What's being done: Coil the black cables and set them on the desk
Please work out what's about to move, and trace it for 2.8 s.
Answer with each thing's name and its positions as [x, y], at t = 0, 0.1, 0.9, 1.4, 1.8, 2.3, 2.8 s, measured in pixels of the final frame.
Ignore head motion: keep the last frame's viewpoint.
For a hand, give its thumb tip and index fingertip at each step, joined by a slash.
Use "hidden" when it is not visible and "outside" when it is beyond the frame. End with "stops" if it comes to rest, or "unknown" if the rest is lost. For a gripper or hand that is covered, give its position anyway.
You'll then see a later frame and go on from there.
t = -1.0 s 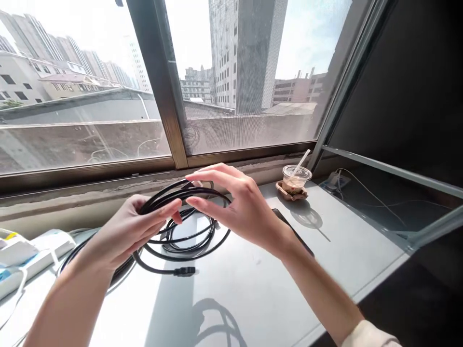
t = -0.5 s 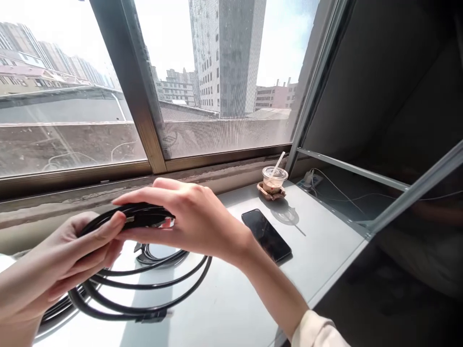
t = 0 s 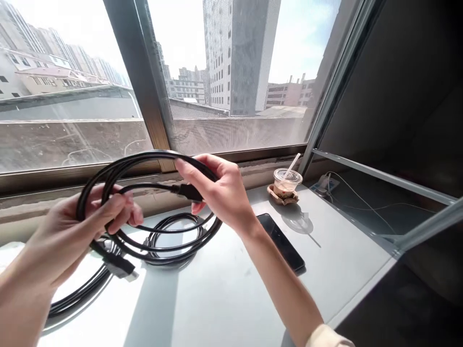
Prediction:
coiled black HDMI cable: [148, 209] [160, 204] [152, 229] [167, 221] [161, 229] [166, 219] [171, 233]
right hand: [169, 164]/[176, 177] [174, 160]/[174, 172] [170, 175]/[167, 172] [184, 199]/[182, 185] [193, 209]/[191, 209] [184, 195]/[181, 188] [190, 222]/[184, 208]

